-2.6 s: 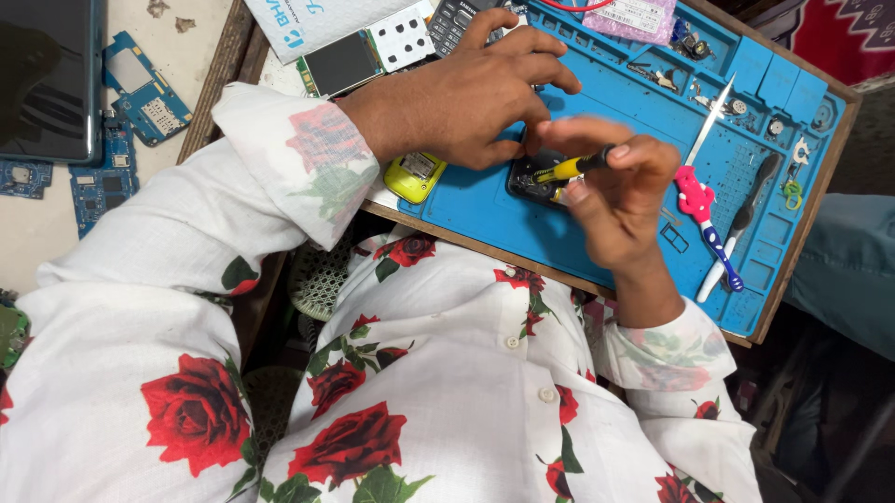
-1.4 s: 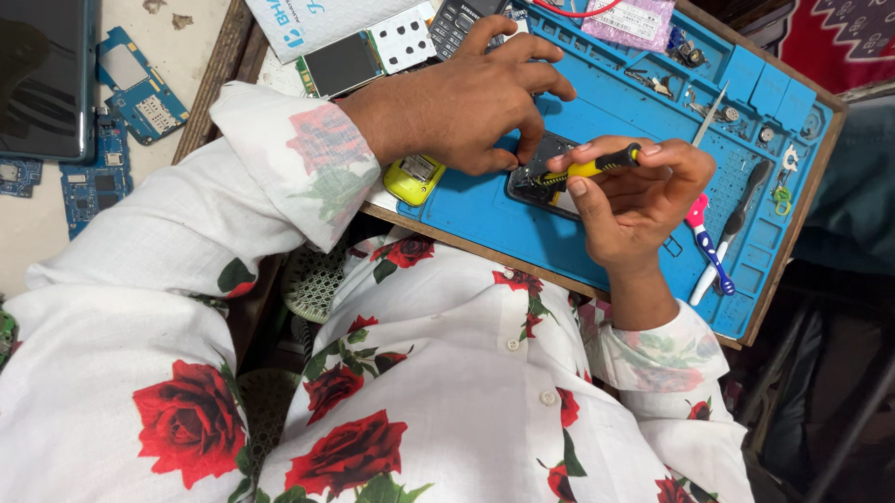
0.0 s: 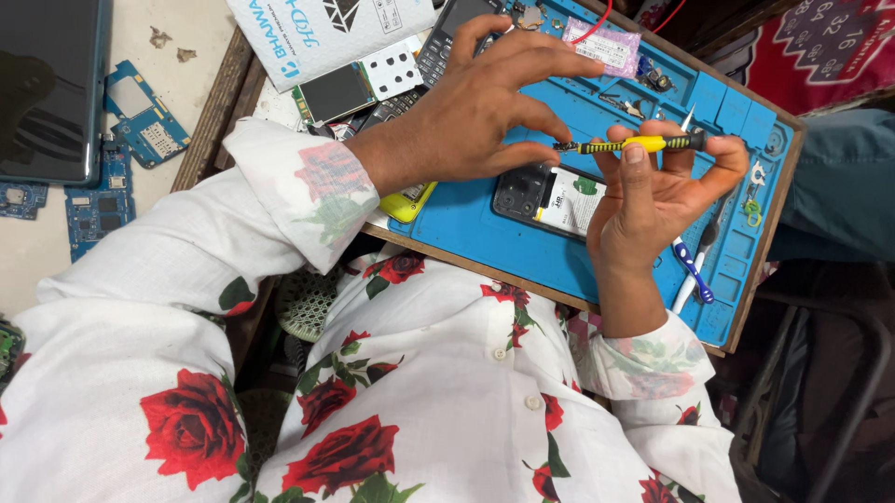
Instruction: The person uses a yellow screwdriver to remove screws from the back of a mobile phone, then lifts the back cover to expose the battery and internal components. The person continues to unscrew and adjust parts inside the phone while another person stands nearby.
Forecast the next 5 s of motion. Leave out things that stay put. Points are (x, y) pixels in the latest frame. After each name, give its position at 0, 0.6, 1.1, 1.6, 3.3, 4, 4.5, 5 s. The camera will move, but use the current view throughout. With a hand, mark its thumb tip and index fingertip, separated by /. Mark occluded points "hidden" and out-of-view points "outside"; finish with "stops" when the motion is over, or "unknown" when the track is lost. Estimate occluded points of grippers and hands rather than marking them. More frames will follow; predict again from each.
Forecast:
yellow and black screwdriver: (636, 144) (700, 160) (710, 192) (663, 183) (568, 194) stops
black smartphone with exposed battery: (557, 200) (564, 201) (562, 201) (550, 192) outside (448, 4) (482, 25) (494, 42)
left hand: (544, 169)/(549, 151) (487, 223)/(507, 154) (485, 221)/(507, 151) (480, 210)/(504, 142) outside outside outside outside
right hand: (630, 149)/(700, 146) (687, 160)/(764, 145) (700, 183)/(764, 183) (650, 181)/(715, 159) (616, 446)/(611, 436) unknown

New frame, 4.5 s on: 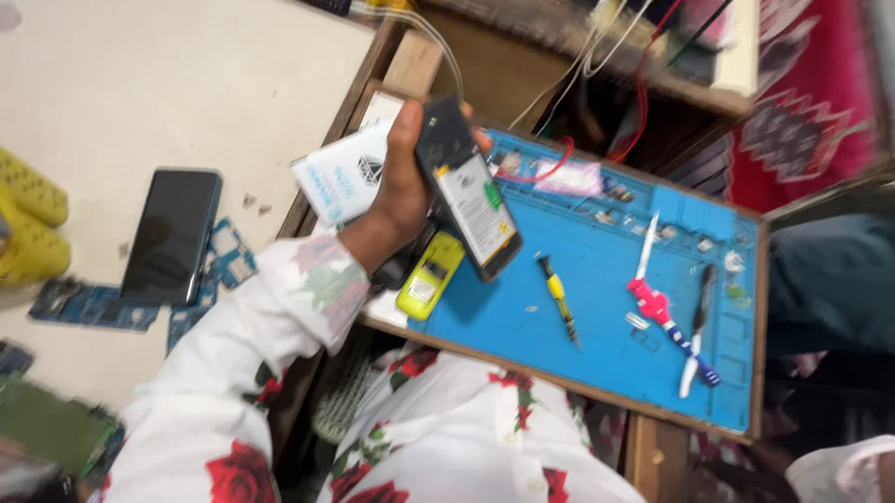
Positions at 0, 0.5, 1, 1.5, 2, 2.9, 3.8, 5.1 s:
black smartphone with exposed battery: (468, 189) (479, 198) (495, 202) (524, 222) (527, 232) (565, 193) (501, 150) (577, 217)
small thin metal blade: (636, 321) (636, 321) (636, 321) (636, 318) (636, 314) hidden (590, 251) (650, 234)
left hand: (403, 103)/(467, 116) (427, 136)/(447, 143) (472, 185)/(463, 162) (536, 265)/(532, 169) (546, 288)/(539, 188) (557, 234)/(574, 125) (555, 170)/(502, 114) (594, 270)/(566, 181)

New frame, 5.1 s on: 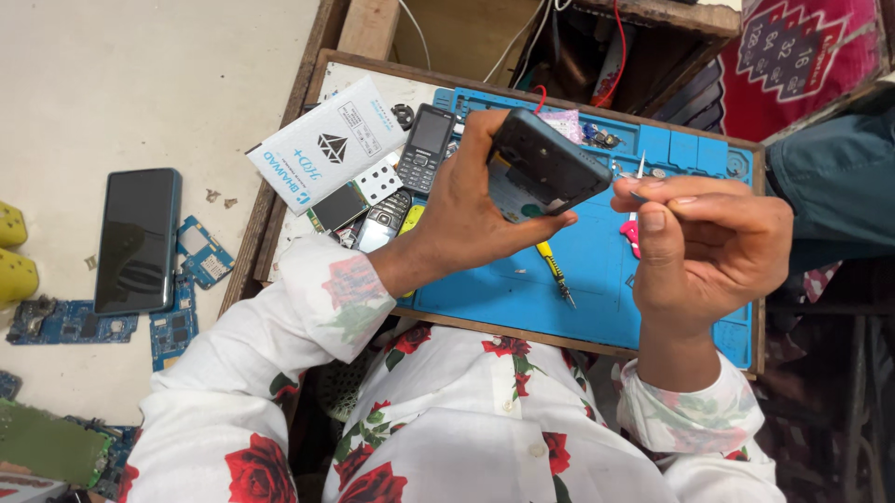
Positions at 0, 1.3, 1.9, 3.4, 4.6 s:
black smartphone with exposed battery: (545, 168) (457, 149) (468, 138) (441, 132) (453, 156)
small thin metal blade: (620, 176) (542, 231) (556, 202) (526, 163) (553, 222)
left hand: (570, 220)/(529, 130) (456, 82)/(413, 47) (516, 123)/(436, 62) (477, 116)/(410, 94) (481, 142)/(430, 115)
right hand: (657, 200)/(696, 200) (555, 234)/(574, 226) (569, 199)/(593, 195) (529, 163)/(546, 159) (562, 213)/(576, 200)

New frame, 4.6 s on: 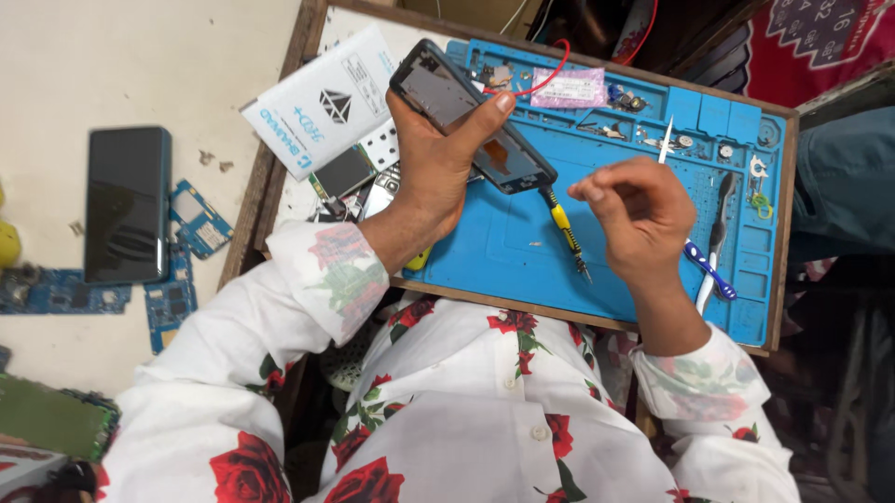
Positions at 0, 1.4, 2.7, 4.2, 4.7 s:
black smartphone with exposed battery: (471, 119) (481, 140) (477, 147) (480, 147) (482, 138)
left hand: (504, 103)/(446, 71) (517, 130)/(456, 91) (532, 152)/(441, 86) (526, 163)/(437, 94) (523, 164)/(428, 74)
right hand: (587, 185)/(604, 171) (570, 202)/(588, 199) (546, 193)/(551, 193) (558, 186)/(563, 192) (565, 190)/(577, 187)

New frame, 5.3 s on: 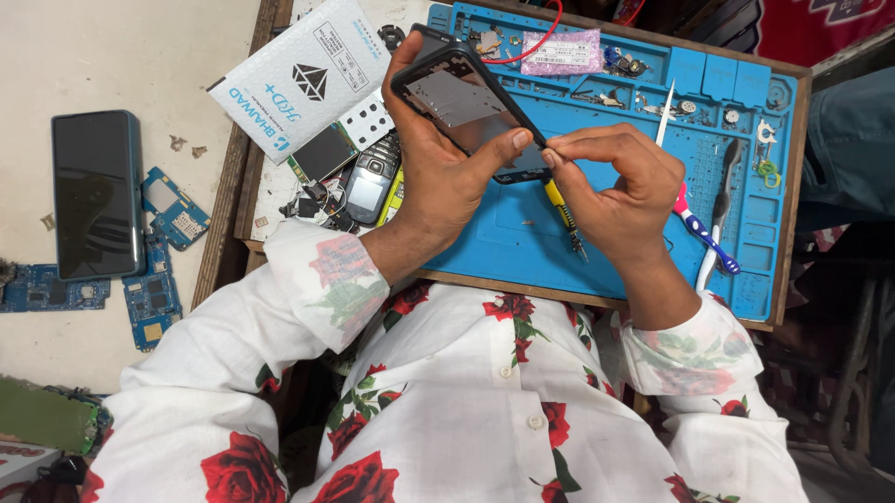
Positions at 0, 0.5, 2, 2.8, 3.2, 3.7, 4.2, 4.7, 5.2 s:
black smartphone with exposed battery: (471, 113) (474, 112) (487, 136) (500, 143) (494, 148) (487, 128) (459, 98) stops
small thin metal blade: (545, 147) hidden hidden hidden (548, 146) (555, 142) (536, 184) stops
left hand: (522, 139)/(418, 44) (517, 144)/(424, 53) (531, 180)/(451, 62) (555, 173)/(466, 57) (531, 177)/(467, 66) (520, 179)/(459, 45) (483, 110)/outside (478, 109)/outside (479, 109)/outside
right hand: (548, 153)/(564, 149) (547, 139)/(552, 144) outside/(712, 470) (558, 132)/(591, 156) (550, 148)/(592, 147) (572, 150)/(621, 151) (541, 192)/(566, 180) (558, 179)/(550, 169) (549, 186)/(538, 178)

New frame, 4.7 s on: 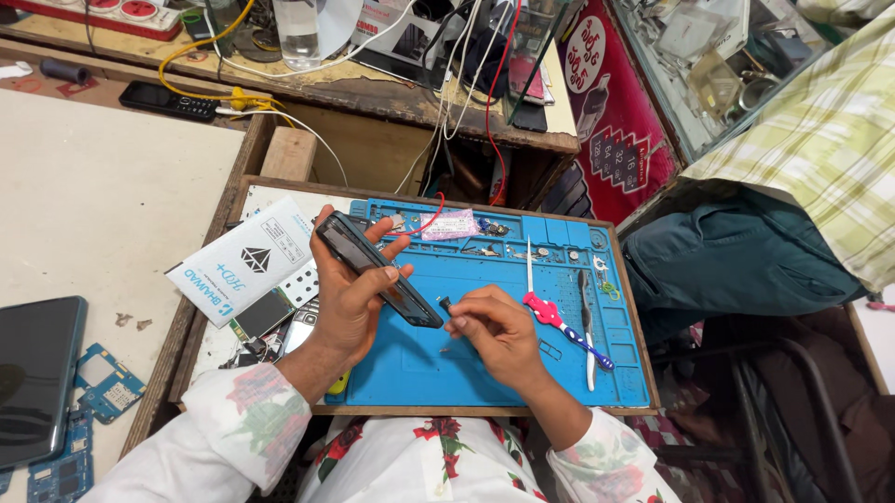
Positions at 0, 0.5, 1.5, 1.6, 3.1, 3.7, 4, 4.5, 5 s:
black smartphone with exposed battery: (378, 270) (379, 271) (384, 274) (386, 275) (398, 280) (395, 280) (387, 273) (388, 282) (386, 282)
small thin metal blade: (447, 327) (443, 329) hidden hidden hidden hidden hidden (463, 317) (465, 314)
left hand: (391, 276)/(331, 208) (392, 275)/(335, 207) (396, 276)/(344, 212) (396, 278)/(344, 213) (413, 297)/(369, 232) (418, 303)/(394, 250) (411, 292)/(385, 245) (415, 300)/(383, 265) (424, 301)/(383, 265)
right hand: (461, 319)/(453, 313) (455, 325)/(445, 320) (429, 345)/(439, 315) (432, 341)/(442, 316) (442, 336)/(450, 315) (443, 336)/(452, 311) (470, 313)/(465, 302) (475, 318)/(480, 307) (468, 316)/(476, 310)

